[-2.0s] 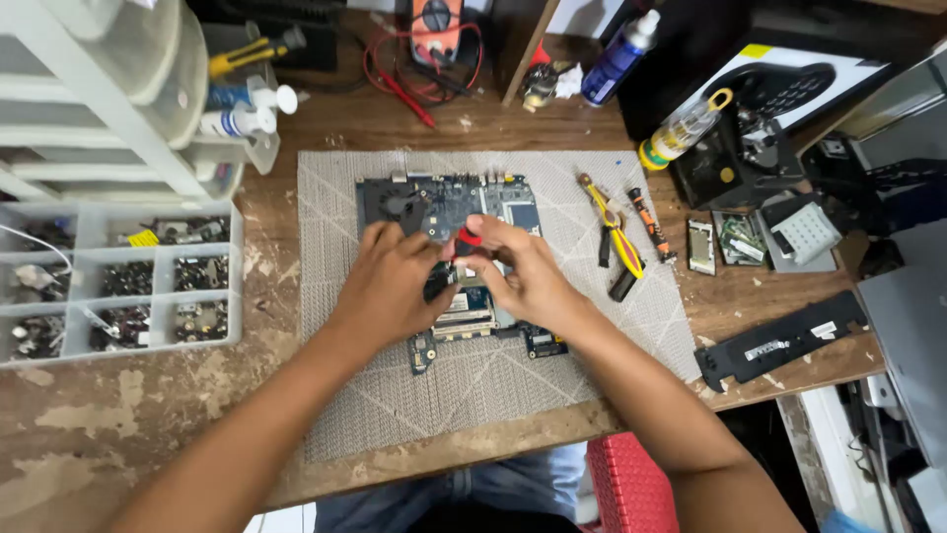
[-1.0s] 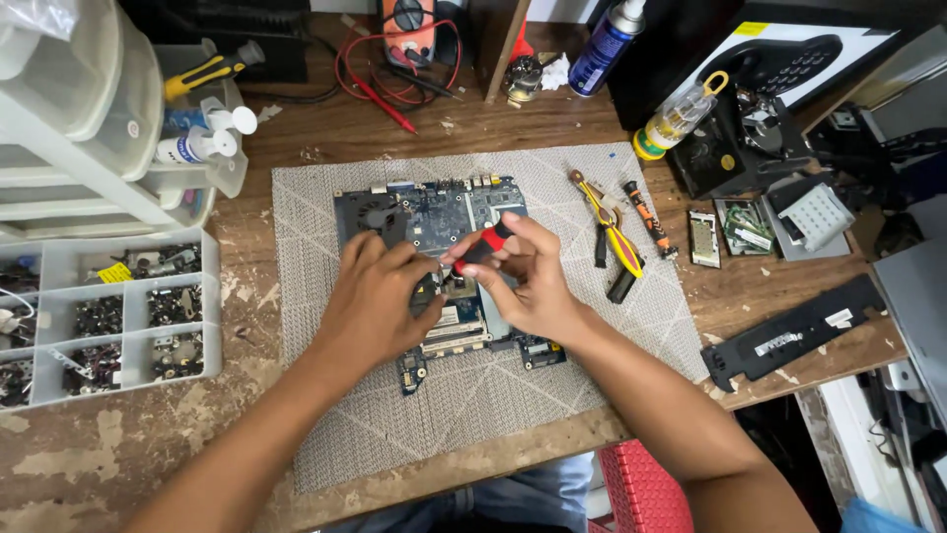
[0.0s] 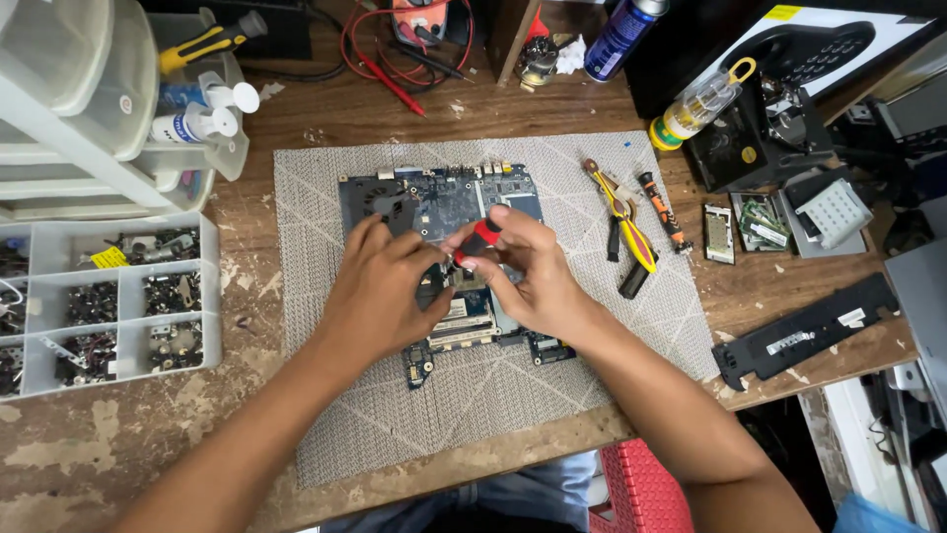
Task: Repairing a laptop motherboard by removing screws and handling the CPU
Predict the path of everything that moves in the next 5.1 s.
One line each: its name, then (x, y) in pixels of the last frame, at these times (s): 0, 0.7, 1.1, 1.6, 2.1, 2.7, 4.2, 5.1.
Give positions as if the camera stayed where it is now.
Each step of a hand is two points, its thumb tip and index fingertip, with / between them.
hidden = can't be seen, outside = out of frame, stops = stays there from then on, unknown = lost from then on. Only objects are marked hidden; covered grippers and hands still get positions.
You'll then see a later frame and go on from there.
red and black screwdriver: (475, 244) (465, 254) (496, 255) (483, 244) (466, 247) (457, 251) (565, 217) (565, 217)
yellow utility knife: (624, 227) (624, 227) (624, 227) (624, 227) (624, 227) (624, 227) (615, 199) (461, 262)
left hand: (452, 299)/(444, 263) (450, 299)/(443, 265) (450, 303)/(445, 268) (445, 302)/(441, 266) (447, 303)/(441, 264) (445, 302)/(438, 264) (425, 268)/(439, 244) (415, 247)/(420, 230)
right hand: (468, 261)/(489, 209) (451, 268)/(471, 229) (472, 272)/(501, 232) (465, 262)/(494, 206) (457, 266)/(470, 213) (452, 265)/(461, 216) (612, 217)/(620, 201) (474, 272)/(471, 269)

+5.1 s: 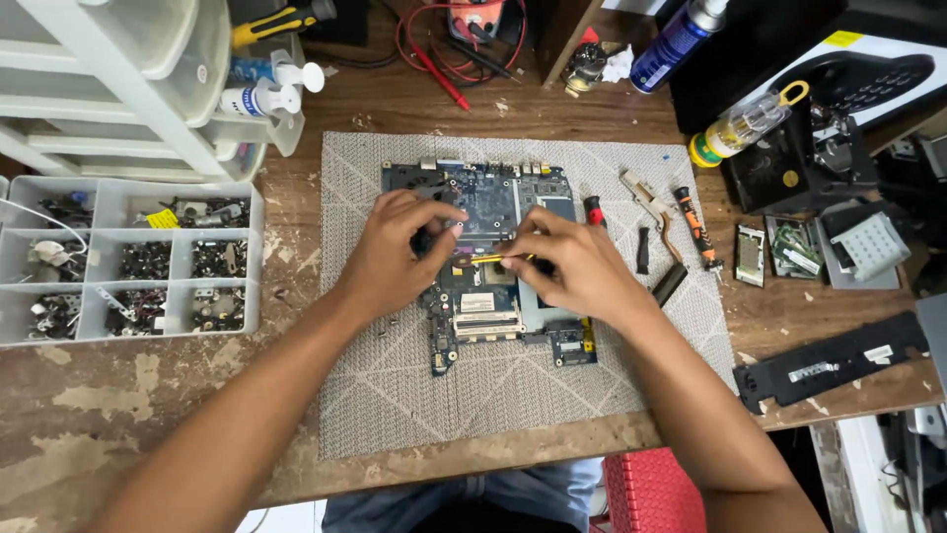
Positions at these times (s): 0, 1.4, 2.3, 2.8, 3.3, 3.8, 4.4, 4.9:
yellow utility knife: (496, 258) (497, 259) (505, 250) (524, 237) (633, 251) (625, 259) stops
orange and black screwdriver: (695, 228) (695, 228) (695, 228) (695, 228) (695, 228) (716, 229) (675, 187) (598, 226)
left hand: (452, 238)/(459, 222) (448, 218)/(456, 226) (450, 259)/(469, 204) (458, 294)/(477, 215) (458, 299)/(475, 244) (497, 291)/(508, 267) (505, 280)/(512, 275) (492, 281)/(496, 274)
right hand: (508, 268)/(504, 265) (507, 273)/(511, 266) (513, 263)/(516, 262) (532, 253)/(538, 251) (616, 220)/(624, 210) (708, 231)/(720, 221) (661, 205)/(662, 188) (600, 249)/(584, 175)

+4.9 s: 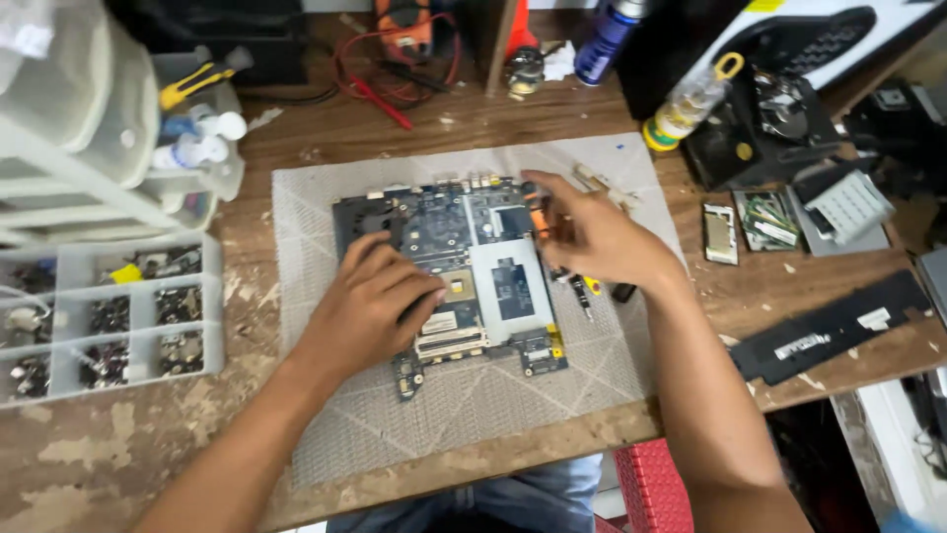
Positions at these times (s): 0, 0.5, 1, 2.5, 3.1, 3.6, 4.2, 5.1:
orange and black screwdriver: (542, 227) (588, 212) (585, 224) stops
yellow screwdriver bit holder: (663, 132) (663, 132) (663, 132) (656, 133) (439, 222) (301, 306) stops
clear plastic cover with yellow loop: (698, 95) (698, 95) (698, 95) (683, 97) (476, 177) (284, 281) (306, 177) (258, 208)
left hand: (439, 294)/(442, 287) (398, 270)/(408, 262) (377, 285)/(413, 280) (373, 268)/(395, 270) (295, 249)/(311, 235) (292, 351)/(309, 264) (293, 359)/(290, 245) (288, 343)/(292, 274)
right hand: (550, 249)/(525, 177) (591, 230)/(568, 182) (612, 224)/(593, 176) (654, 128)/(693, 75) (431, 255)/(483, 158) (303, 331)/(288, 281) (308, 235)/(318, 148) (300, 302)/(298, 291)

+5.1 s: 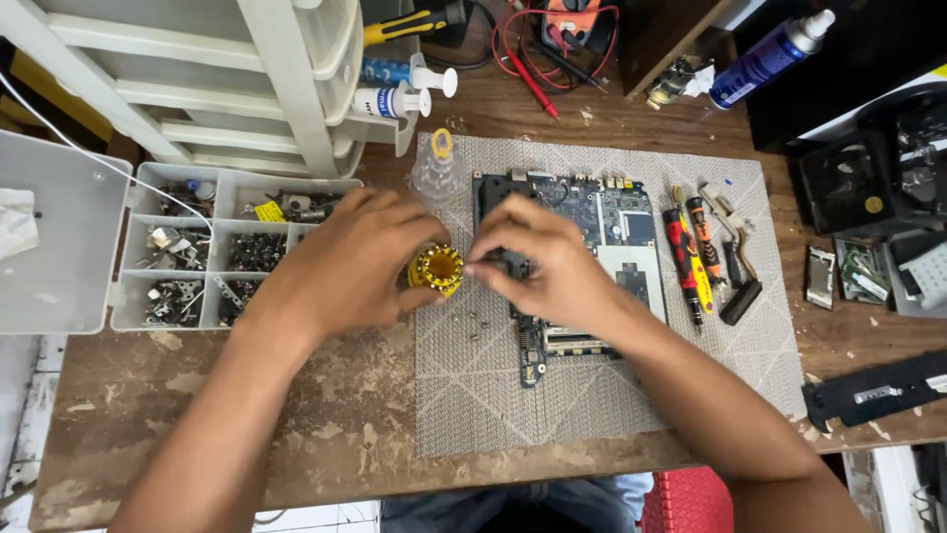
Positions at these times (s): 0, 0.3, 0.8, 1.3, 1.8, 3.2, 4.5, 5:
small metal screwdriver bit: hidden hidden hidden hidden (461, 275) (485, 263) (544, 258) (535, 261)
left hand: (441, 311)/(452, 243) (438, 308)/(448, 244) (438, 307)/(444, 241) (438, 303)/(439, 250) (437, 309)/(435, 254) (447, 309)/(442, 252) (509, 309)/(500, 287) (502, 300)/(492, 283)
right hand: (466, 273)/(469, 262) (475, 284)/(467, 278) (464, 287)/(467, 283) (472, 284)/(470, 286) (467, 284)/(467, 278) (483, 268)/(485, 265) (585, 259)/(548, 260) (568, 273)/(544, 268)

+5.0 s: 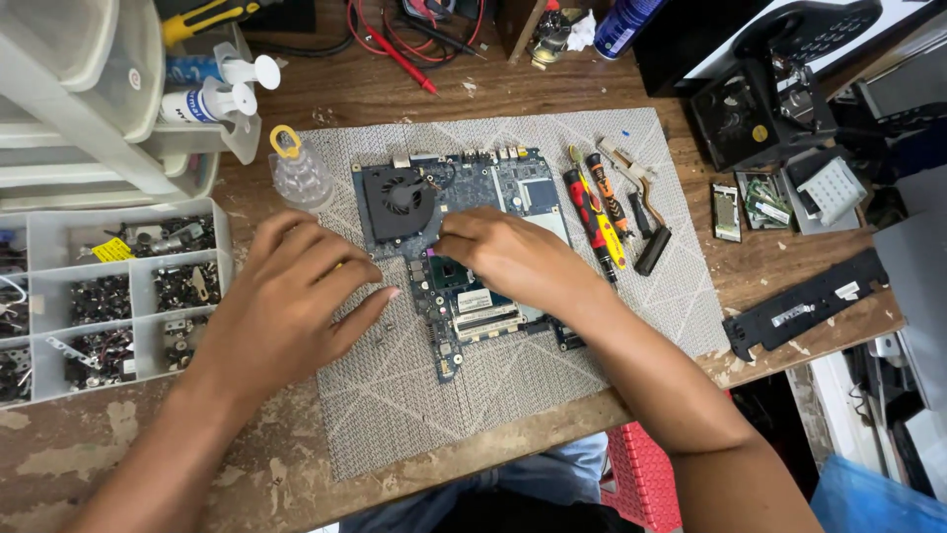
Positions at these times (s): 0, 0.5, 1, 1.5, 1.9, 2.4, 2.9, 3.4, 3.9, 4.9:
small metal screwdriver bit: (432, 249) (439, 247) (437, 248) (436, 249) (437, 247) (436, 247) (442, 256) (364, 276) (350, 316) (353, 307)
left hand: (391, 297)/(375, 282) (386, 294)/(375, 270) (290, 236)/(307, 204) (291, 237)/(309, 217) (293, 235)/(309, 225) (316, 250)/(316, 225) (332, 309)/(344, 239) (313, 315)/(340, 227) (314, 317)/(336, 223) (291, 318)/(339, 220)
right hand: (468, 255)/(442, 255) (471, 247)/(441, 249) (449, 259)/(444, 252) (483, 244)/(439, 255) (496, 245)/(445, 248) (484, 246)/(448, 247) (450, 267)/(449, 268) (374, 282)/(366, 277) (373, 273)/(358, 267) (372, 300)/(353, 301)

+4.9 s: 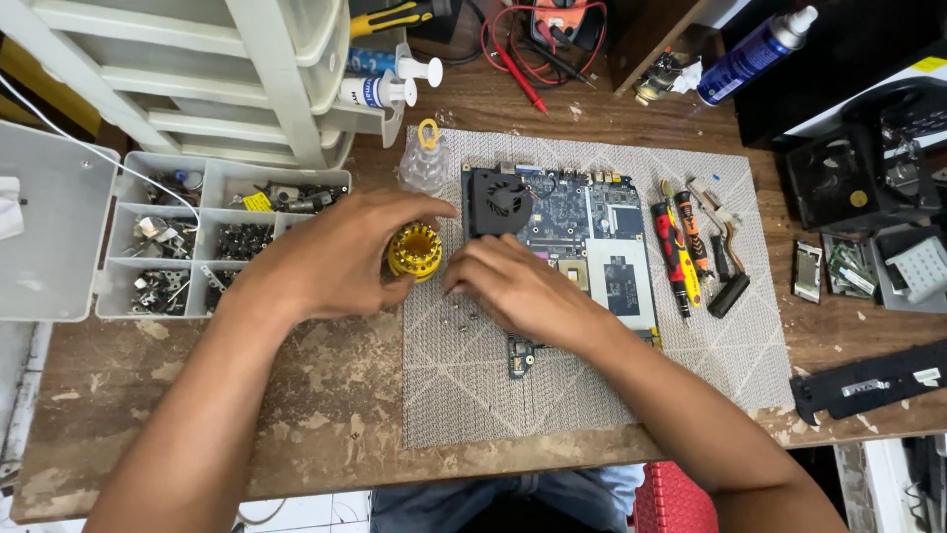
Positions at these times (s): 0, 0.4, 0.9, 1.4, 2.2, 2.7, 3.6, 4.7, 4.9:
yellow screwdriver bit holder: (416, 250) (415, 251) (421, 260) (420, 263) (429, 265) (431, 265) (426, 266) (431, 259) (432, 260)
small metal screwdriver bit: (447, 292) (455, 259) (451, 268) (449, 270) hidden hidden hidden hidden hidden
left hand: (396, 290)/(455, 210) (398, 299)/(466, 201) (422, 299)/(469, 204) (424, 305)/(470, 204) (420, 304)/(479, 186) (419, 301)/(481, 185) (400, 301)/(462, 216) (457, 320)/(440, 229) (459, 316)/(438, 228)
right hand: (463, 288)/(448, 286) (466, 263)/(454, 252) (453, 277)/(449, 261) (457, 279)/(449, 269) (469, 273)/(472, 256) (455, 288)/(465, 281) (456, 277)/(451, 273) stops

